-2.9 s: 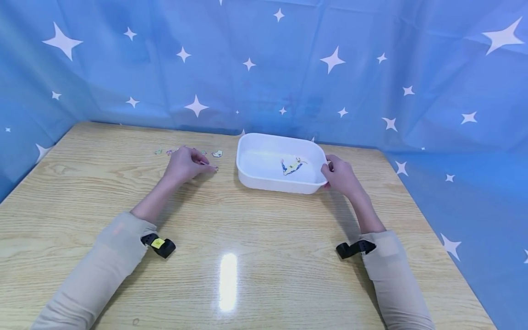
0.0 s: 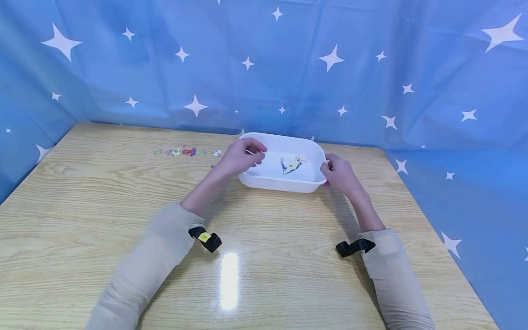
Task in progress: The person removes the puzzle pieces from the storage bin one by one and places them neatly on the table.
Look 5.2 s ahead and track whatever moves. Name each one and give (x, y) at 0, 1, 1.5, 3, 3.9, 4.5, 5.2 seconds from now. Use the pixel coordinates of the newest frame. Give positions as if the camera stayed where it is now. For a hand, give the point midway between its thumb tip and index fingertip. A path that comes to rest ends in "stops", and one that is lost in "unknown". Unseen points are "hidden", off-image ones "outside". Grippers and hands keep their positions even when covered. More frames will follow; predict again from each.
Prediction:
large yellow and blue puzzle piece: (291, 166) (291, 166) (294, 165) (291, 160) (283, 141) (244, 138) (209, 155)
left hand: (271, 153) (292, 162) (292, 168) (291, 161) (282, 147) (244, 146) (208, 161)

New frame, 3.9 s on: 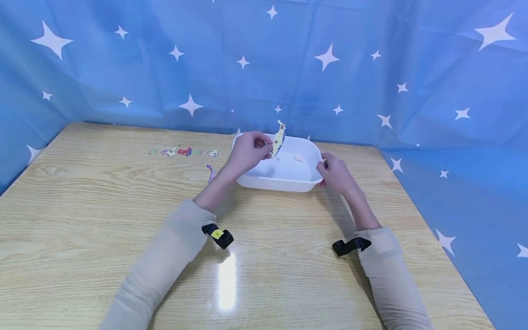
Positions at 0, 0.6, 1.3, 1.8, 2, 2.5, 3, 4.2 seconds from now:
large yellow and blue puzzle piece: (279, 140) (240, 138) (204, 155) (194, 171) (194, 172) stops
left hand: (278, 146) (240, 145) (204, 161) (194, 174) (194, 175) (195, 177) (199, 166) (242, 142)

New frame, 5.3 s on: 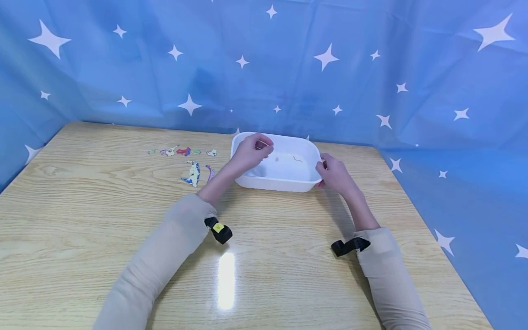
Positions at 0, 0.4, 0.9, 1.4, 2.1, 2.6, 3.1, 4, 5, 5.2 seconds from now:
tiny pink puzzle piece: (277, 159) (277, 159) hidden hidden hidden hidden hidden (279, 155) (247, 145) (234, 144)
left hand: (279, 146) (284, 148) (284, 155) (281, 161) (285, 167) (286, 168) (286, 169) (288, 155) (252, 146) (239, 146)

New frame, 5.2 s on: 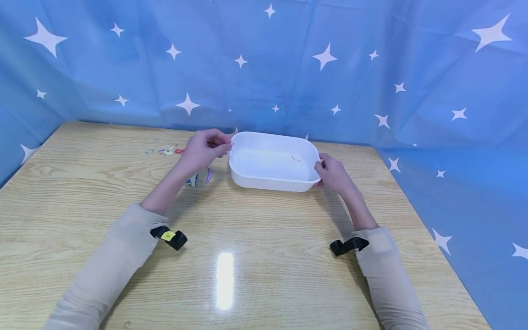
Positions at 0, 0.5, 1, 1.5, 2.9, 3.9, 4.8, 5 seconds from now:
tiny pink puzzle piece: (233, 144) (200, 151) (180, 163) (177, 169) hidden (174, 170) stops
left hand: (238, 145) (205, 152) (185, 163) (181, 168) (206, 150) (264, 147) (295, 153) (297, 153)

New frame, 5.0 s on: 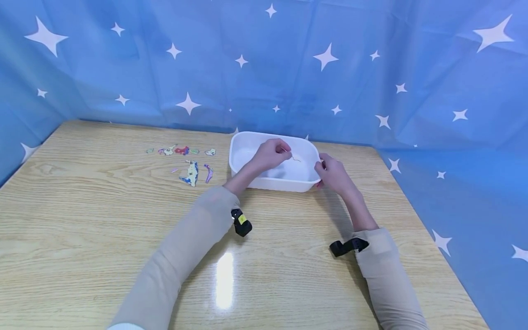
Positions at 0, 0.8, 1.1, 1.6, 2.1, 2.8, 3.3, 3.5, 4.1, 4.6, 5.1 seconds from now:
small pink-purple puzzle piece with white back: (296, 159) (296, 159) (295, 164) (291, 170) (288, 166) (282, 161) (276, 153) (275, 152) (251, 147) (226, 147) (195, 148)
left hand: (298, 153) (302, 160) (300, 164) (299, 172) (305, 161) (297, 162) (287, 155) (285, 153) (261, 147) (236, 147) (204, 148)

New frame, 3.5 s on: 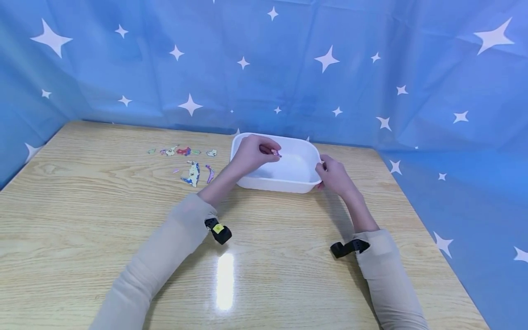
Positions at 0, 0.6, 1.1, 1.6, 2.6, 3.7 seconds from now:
small pink-purple puzzle piece with white back: (276, 153) (252, 148) (228, 148) (197, 149) (162, 167) (165, 171)
left hand: (286, 154) (262, 148) (238, 148) (206, 149) (172, 168) (169, 168)

